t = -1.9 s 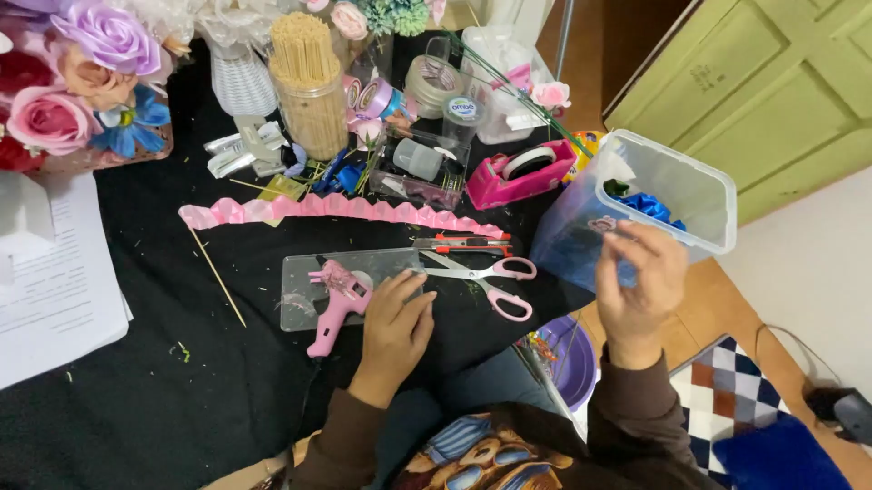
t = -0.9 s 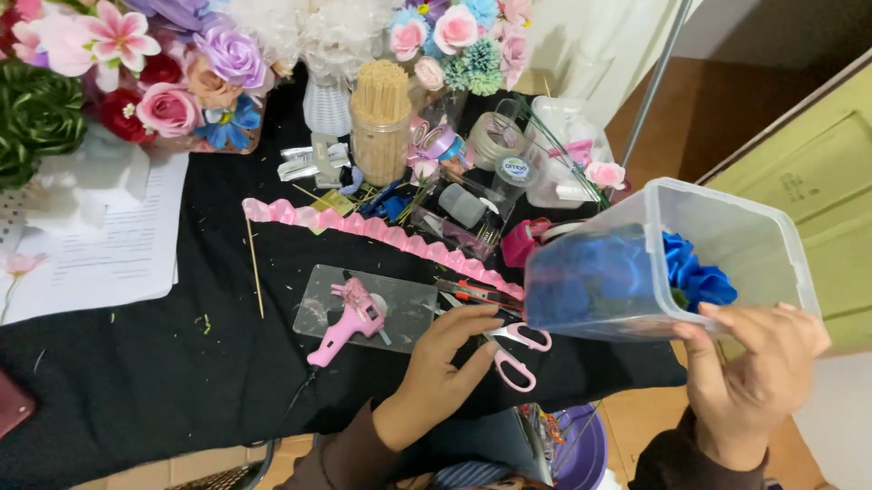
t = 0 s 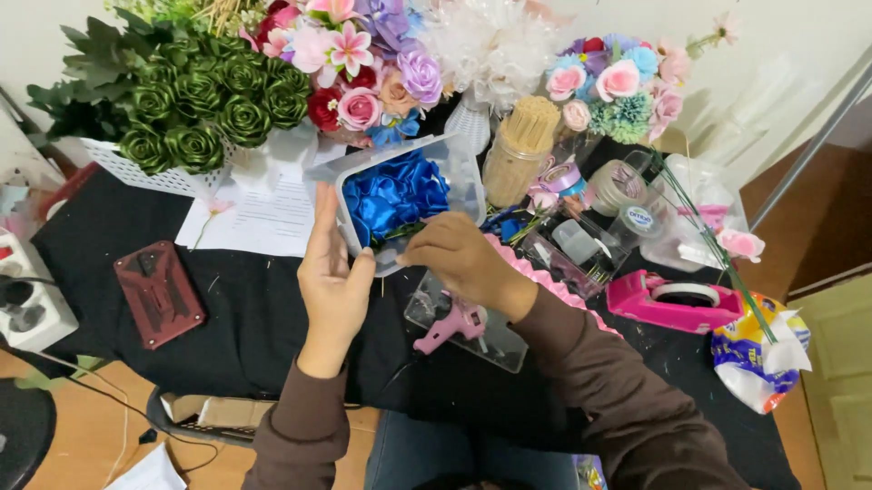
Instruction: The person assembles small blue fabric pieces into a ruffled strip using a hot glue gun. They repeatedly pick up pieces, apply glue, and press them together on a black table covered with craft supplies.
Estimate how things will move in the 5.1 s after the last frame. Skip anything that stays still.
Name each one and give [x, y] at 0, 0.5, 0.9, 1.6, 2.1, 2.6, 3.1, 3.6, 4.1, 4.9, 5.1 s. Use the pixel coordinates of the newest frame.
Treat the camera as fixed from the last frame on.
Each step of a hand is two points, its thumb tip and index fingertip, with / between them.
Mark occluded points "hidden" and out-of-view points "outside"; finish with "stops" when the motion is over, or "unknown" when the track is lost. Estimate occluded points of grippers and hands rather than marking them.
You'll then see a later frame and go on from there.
clear plastic container of blue fabric petals: [399, 201] [355, 210] [345, 199] [334, 202] stops
pink ruffled ribbon strip on a skewer: [531, 274] [531, 274] [531, 274] [531, 274] [531, 274] [521, 246] [508, 241] [494, 248] stops
left hand: [367, 253]/[330, 193] [322, 259]/[293, 210] [301, 246]/[281, 214] [286, 257]/[264, 228] [301, 280]/[266, 258] [468, 368]/[485, 366] [490, 353]/[505, 343] [489, 349]/[504, 338] stops
right hand: [429, 263]/[402, 263] [350, 270]/[355, 271] [345, 267]/[336, 269] [499, 377]/[522, 300] [628, 344]/[630, 330] [627, 323]/[630, 318] [617, 317]/[602, 306] [595, 313]/[578, 301] [572, 301]/[554, 285] [536, 274]/[517, 262] [529, 277]/[510, 267]

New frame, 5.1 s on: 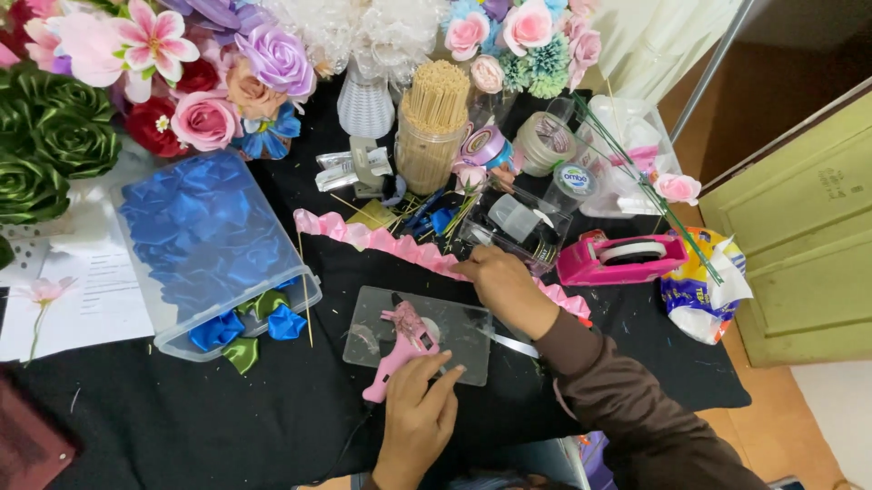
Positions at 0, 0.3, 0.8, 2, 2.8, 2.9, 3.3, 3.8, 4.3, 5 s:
clear rectangular plastic lid: [418, 336] [418, 336] [418, 336] [418, 336] [418, 336] [418, 336] [422, 333] [382, 354] [361, 366] [372, 357]
pink-handled scissors: [526, 348] [526, 348] [526, 348] [526, 348] [526, 348] [526, 348] [526, 348] [550, 355] [551, 354] [567, 360]
left hand: [444, 384]/[459, 368] [444, 384]/[458, 370] [445, 385]/[457, 369] [444, 389]/[455, 372] [425, 406]/[435, 393] [380, 389]/[381, 374] [350, 350]/[349, 327] [304, 385]/[306, 362] [291, 422]/[290, 393] [282, 395]/[277, 378]
right hand: [473, 273]/[450, 267] [456, 261]/[428, 255] [434, 253]/[410, 251] [386, 234]/[373, 239] [395, 237]/[363, 213] [447, 262]/[426, 248] [493, 399]/[484, 365] [561, 385]/[549, 371] [570, 368]/[563, 353] [510, 369]/[499, 365]

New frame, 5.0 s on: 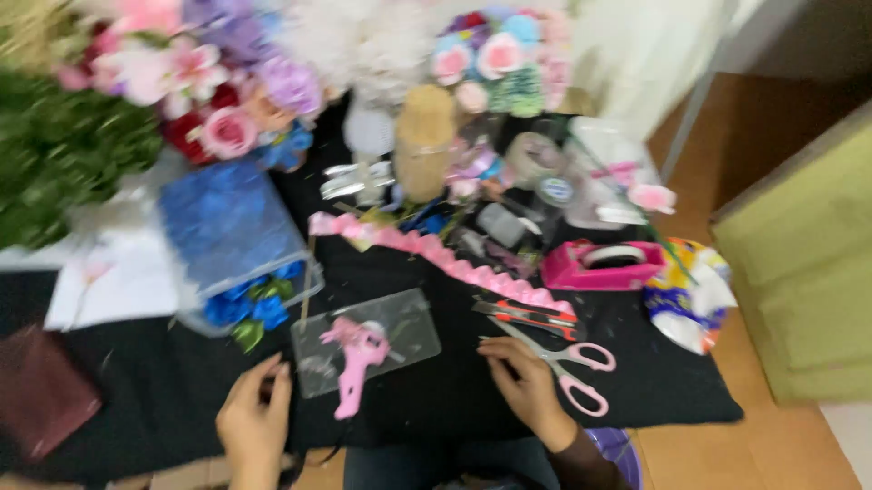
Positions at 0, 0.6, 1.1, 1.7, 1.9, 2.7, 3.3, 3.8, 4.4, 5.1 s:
pink-handled scissors: [553, 359] [553, 359] [553, 359] [553, 359] [553, 359] [553, 359] [553, 359] [552, 355] [571, 351] [574, 343]
red utility knife: [531, 317] [531, 317] [531, 317] [531, 317] [531, 317] [629, 317] [617, 324] [629, 338] stops
small blue fabric petal: hidden hidden [277, 311] [465, 379] [496, 388] [503, 366] [509, 351] [504, 352] [499, 359] [496, 355]
left hand: [281, 370]/[278, 356] [271, 312]/[261, 291] [277, 317]/[275, 309] [464, 385]/[473, 374] [499, 397]/[503, 381] [503, 382]/[511, 365] [506, 390]/[509, 369] [510, 403]/[509, 372] [409, 378]/[387, 375] [358, 389]/[333, 370]
right hand: [492, 358]/[481, 353] [475, 361]/[469, 349] [466, 369]/[456, 360] [559, 305]/[564, 294] [560, 301]/[566, 307] [624, 349]/[637, 324] [636, 335]/[637, 324] [551, 377]/[556, 346] [591, 347]/[589, 339] [497, 359]/[495, 334]

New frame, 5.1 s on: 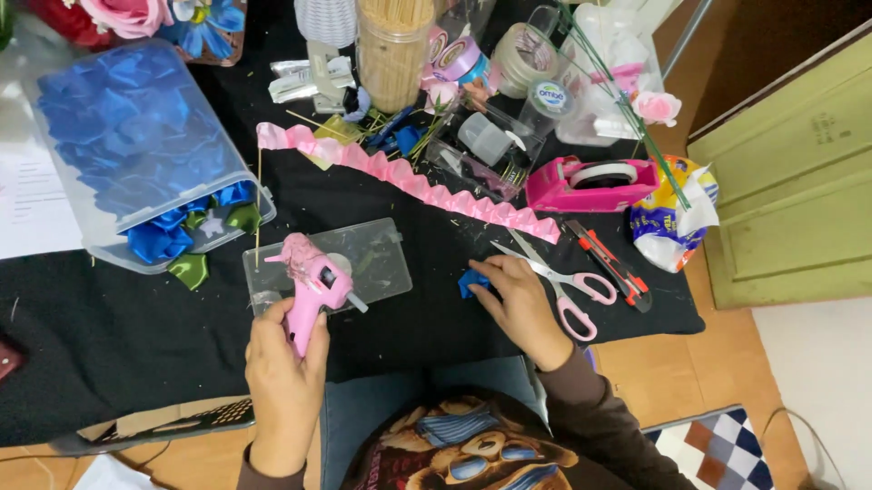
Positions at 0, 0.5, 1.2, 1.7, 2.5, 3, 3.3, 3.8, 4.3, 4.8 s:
pink hot glue gun: [312, 282] [402, 305] [563, 294] [579, 298] [560, 295] [565, 296] [558, 293] [541, 289] [525, 289] [527, 285]
clear rectangular plastic lid: [328, 269] [328, 269] [328, 269] [323, 273] [303, 275] stops
small blue fabric petal: [471, 283] [472, 282] [471, 281] [471, 281] [472, 275] [454, 282] [433, 286] [428, 278] stops
left hand: [320, 324]/[290, 305] [398, 343]/[381, 317] [464, 323]/[469, 310] [431, 295]/[446, 275] [465, 285]/[452, 257] [450, 285]/[448, 282] [430, 293]/[436, 263] [450, 331]/[438, 292] [445, 327]/[434, 293] [394, 240]/[397, 208]
right hand: [472, 287]/[471, 261] [473, 282]/[480, 267] [541, 301]/[531, 283] [553, 304]/[546, 293] [535, 307]/[514, 299] [544, 306]/[530, 298] [536, 304]/[525, 307] [523, 301]/[515, 302] [511, 307]/[503, 304] [508, 302]/[501, 309]

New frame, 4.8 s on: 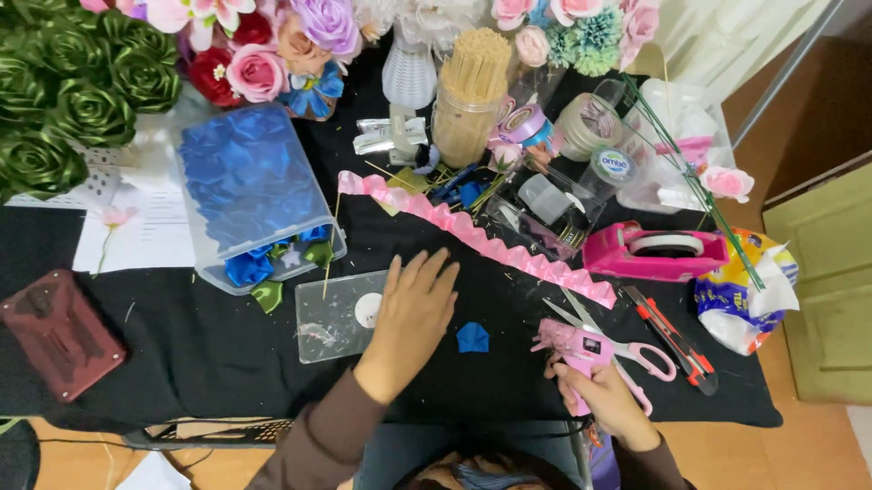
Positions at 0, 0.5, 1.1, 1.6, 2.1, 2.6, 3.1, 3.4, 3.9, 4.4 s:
pink hot glue gun: [578, 351] [582, 345] [575, 346] [595, 355] [555, 352] [536, 346] [533, 344] [561, 331] [552, 344] [533, 346]
pink ruffled ribbon strip on a skewer: [466, 229] [490, 244] [485, 238] [475, 238] stops
small blue fabric petal: [473, 338] [473, 338] [473, 338] [491, 331] [497, 333] [491, 334] [491, 333] [494, 332] [473, 334] [472, 334]
left hand: [450, 293]/[456, 264] [500, 282]/[486, 245] [458, 263]/[445, 229] [513, 397]/[501, 340] [463, 353]/[469, 348] [500, 398]/[481, 352] [497, 394]/[482, 357] [501, 388]/[493, 354] [489, 395]/[479, 349] [486, 390]/[477, 344]
right hand: [556, 367]/[548, 373] [565, 358]/[554, 359] [555, 360]/[548, 355] [575, 366]/[573, 400] [540, 368]/[520, 338] [531, 369]/[519, 345] [529, 365]/[546, 367] [554, 349]/[544, 355] [542, 368]/[530, 344] [527, 366]/[507, 344]

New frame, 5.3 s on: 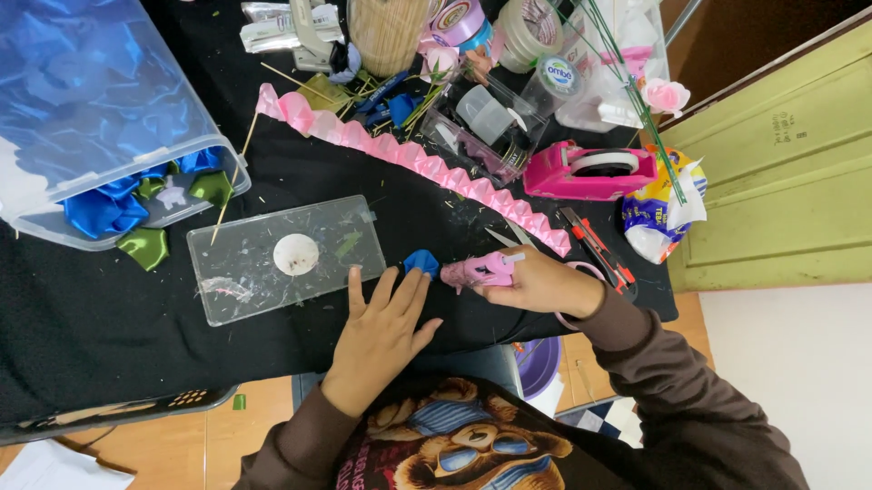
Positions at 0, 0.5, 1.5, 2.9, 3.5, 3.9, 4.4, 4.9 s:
right hand: [467, 291]/[465, 280] [468, 286]/[468, 281] [480, 293]/[497, 299] [483, 285]/[475, 276] [481, 282]/[492, 277] [486, 278]/[470, 263] [481, 282]/[458, 259] [481, 283]/[490, 279]

